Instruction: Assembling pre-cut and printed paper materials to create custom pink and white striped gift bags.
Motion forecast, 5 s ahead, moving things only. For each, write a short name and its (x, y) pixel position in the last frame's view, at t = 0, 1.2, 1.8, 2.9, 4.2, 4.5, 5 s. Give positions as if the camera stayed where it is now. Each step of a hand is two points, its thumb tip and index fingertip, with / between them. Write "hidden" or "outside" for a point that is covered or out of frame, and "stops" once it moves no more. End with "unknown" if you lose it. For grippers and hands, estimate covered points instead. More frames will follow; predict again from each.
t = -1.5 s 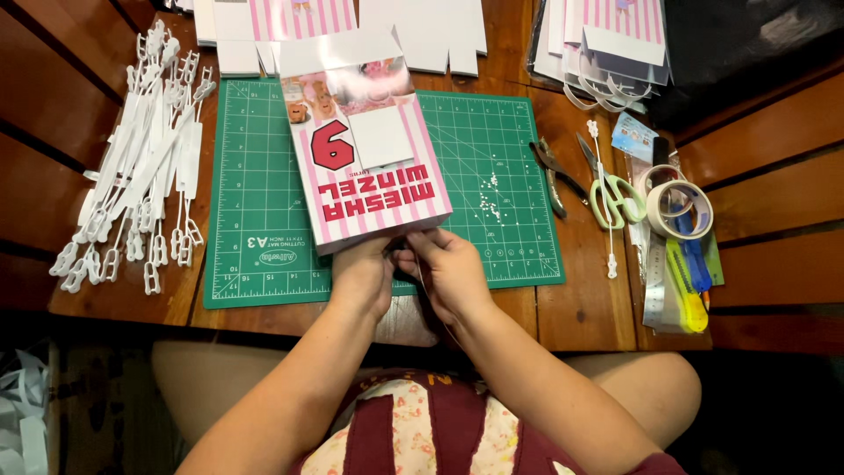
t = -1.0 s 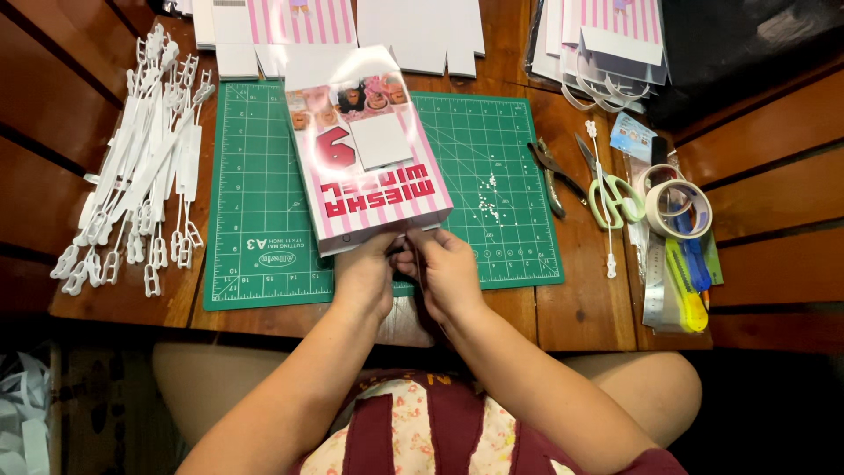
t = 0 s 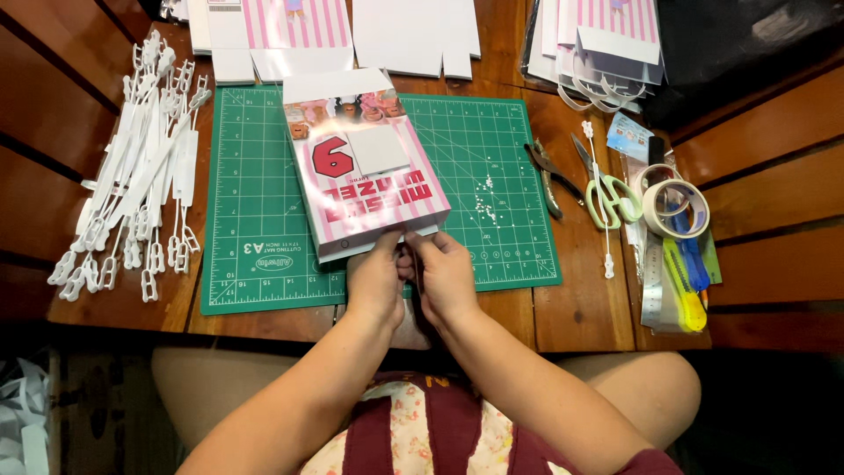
pink striped printed gift bag: (364, 164) (368, 160) (373, 157) (373, 158) (383, 159) stops
white plastic bag handle: (418, 284) (422, 284) (380, 289) (375, 291) (378, 291) stops
left hand: (402, 221)/(403, 230) (343, 233)/(342, 222) (351, 242)/(360, 230) (350, 246)/(364, 234) (353, 238)/(362, 237) (354, 238)/(363, 238) (360, 237)/(367, 242)
right hand: (405, 234)/(410, 241) (413, 233)/(417, 236) (373, 248)/(375, 252) (369, 242)/(371, 248) (369, 248)/(375, 252) (369, 248)/(375, 252) (364, 248)/(368, 254)

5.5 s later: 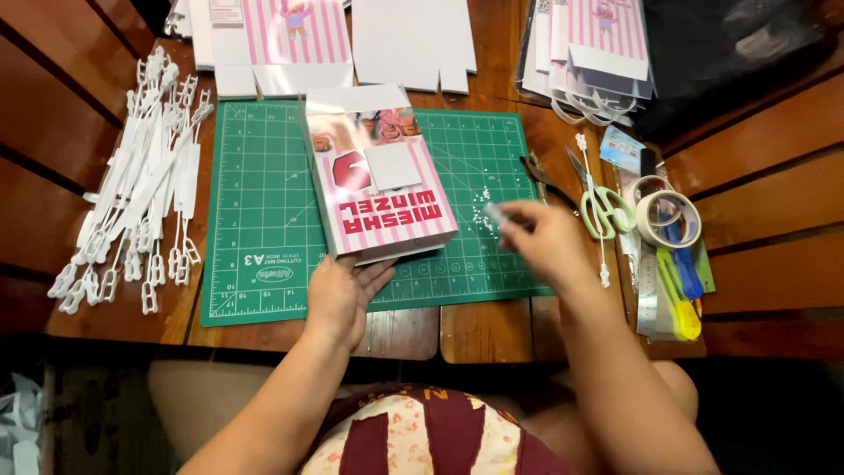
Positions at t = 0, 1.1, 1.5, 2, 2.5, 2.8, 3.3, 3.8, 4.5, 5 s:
pink striped printed gift bag: (377, 173) (368, 186) (364, 185) (367, 177) (352, 166) (347, 161) (341, 158) (338, 159) (337, 164) (340, 176)
white plastic bag handle: (514, 227) (531, 246) stops
dark metal hole punch pliers: (543, 182) (543, 182) (543, 182) (544, 177) (515, 217) (441, 273) (429, 263) stops
left hand: (356, 241)/(363, 228) (406, 238)/(412, 247) (391, 234)/(401, 233) (403, 243)/(397, 234) (400, 229)/(385, 210) (404, 225)/(387, 209) (411, 216)/(388, 206) (411, 219)/(390, 210) (413, 221)/(392, 212) (409, 226)/(391, 219)
right hand: (503, 236)/(499, 217) (423, 226)/(425, 210) (537, 198)/(571, 176) (544, 194)/(560, 182) (489, 232)/(490, 227) (433, 284)/(431, 295) (424, 273)/(422, 286) (425, 270)/(421, 286) (425, 270)/(426, 292) (424, 271)/(429, 293)

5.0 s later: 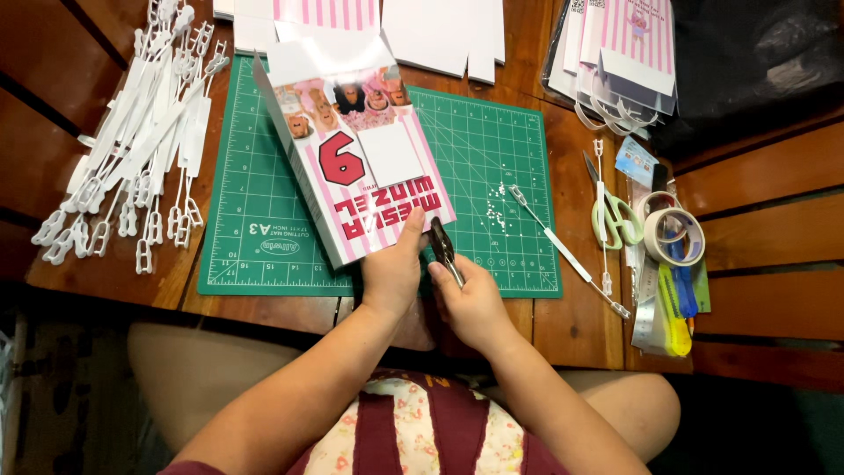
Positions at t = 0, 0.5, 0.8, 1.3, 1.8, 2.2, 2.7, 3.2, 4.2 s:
dark metal hole punch pliers: (444, 255) (447, 254) (450, 253) (449, 247) (447, 247) (449, 246) (447, 245) (473, 265) (574, 236)
left hand: (425, 213)/(405, 203) (419, 217)/(402, 207) (428, 212)/(405, 196) (430, 219)/(406, 198) (431, 224)/(406, 201) (432, 224)/(405, 201) (430, 220)/(408, 203) (406, 203)/(385, 185) (491, 183)/(502, 211)
right hand: (436, 261)/(437, 284) (435, 268)/(430, 279) (443, 264)/(431, 273) (441, 259)/(432, 273) (441, 258)/(432, 275) (440, 256)/(436, 281) (439, 251)/(439, 275) (461, 287)/(461, 284) (547, 244)/(545, 237)

